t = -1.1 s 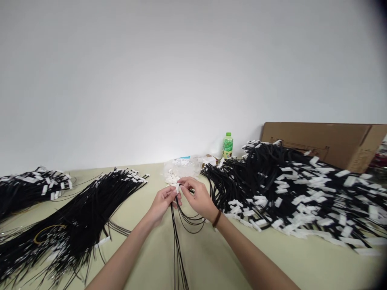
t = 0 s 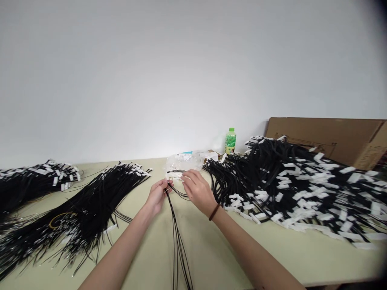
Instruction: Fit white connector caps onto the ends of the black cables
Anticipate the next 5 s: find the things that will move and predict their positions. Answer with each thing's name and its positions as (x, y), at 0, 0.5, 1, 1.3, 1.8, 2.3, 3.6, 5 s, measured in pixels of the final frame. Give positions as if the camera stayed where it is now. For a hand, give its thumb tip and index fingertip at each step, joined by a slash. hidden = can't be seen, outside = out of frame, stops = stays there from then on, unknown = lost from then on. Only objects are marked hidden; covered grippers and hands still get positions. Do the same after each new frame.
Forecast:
bunch of thin black cables: (172, 197) (176, 198) (173, 194) (175, 189) (177, 195) (177, 196) (175, 199) (175, 193)
right hand: (184, 183)/(178, 180) (175, 192)/(173, 195) (188, 174)/(185, 175) (221, 157)/(218, 155) (183, 181)/(182, 184) (183, 182)/(182, 185) (177, 195)/(173, 197) (185, 180)/(184, 184)

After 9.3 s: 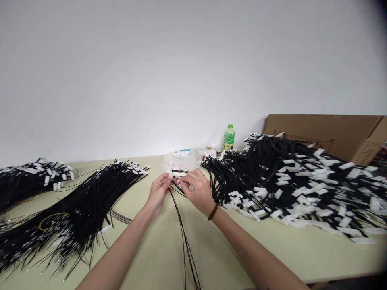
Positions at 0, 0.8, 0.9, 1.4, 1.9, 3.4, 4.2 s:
right hand: (180, 179)/(179, 185) (180, 179)/(180, 183) (181, 179)/(178, 176) (175, 191)/(169, 193) (172, 192)/(167, 194) (181, 179)/(181, 184) (181, 180)/(180, 184)

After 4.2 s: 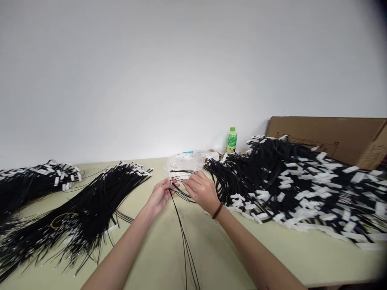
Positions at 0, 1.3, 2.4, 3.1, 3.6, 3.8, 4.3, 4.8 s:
bunch of thin black cables: (177, 193) (183, 201) (179, 205) (185, 197) (181, 197) stops
white connector cap: (169, 175) (177, 183) (176, 184) (173, 184) (173, 181) (175, 181) stops
left hand: (172, 179)/(174, 181) (180, 185)/(181, 189) (177, 188)/(179, 188) (177, 187)/(178, 187) (177, 184)/(179, 187) stops
right hand: (184, 182)/(183, 186) (182, 187)/(184, 193) (177, 201)/(174, 204) (216, 164)/(213, 159) (185, 185)/(186, 191) stops

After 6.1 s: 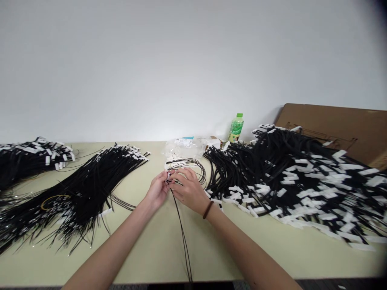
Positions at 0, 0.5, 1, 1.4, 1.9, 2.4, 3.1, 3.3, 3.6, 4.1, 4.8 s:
bunch of thin black cables: (174, 185) (174, 186) (174, 187) (173, 186) (173, 184) (179, 184) (181, 186) stops
right hand: (174, 187)/(171, 191) (173, 188)/(171, 193) (173, 186)/(170, 192) (171, 190)/(166, 196) (175, 182)/(166, 183) (213, 154)/(209, 152) (209, 159)/(204, 153) (209, 159)/(205, 154) (206, 160)/(201, 156) (203, 161)/(197, 158) (199, 163)/(193, 160)

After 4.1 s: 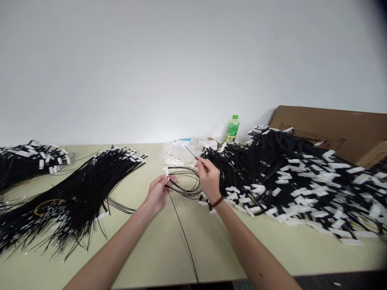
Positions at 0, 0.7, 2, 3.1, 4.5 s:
right hand: (200, 162)/(194, 159) (196, 164)/(191, 161) (194, 165)/(188, 163) (193, 167)/(186, 164) (188, 170)/(182, 167)

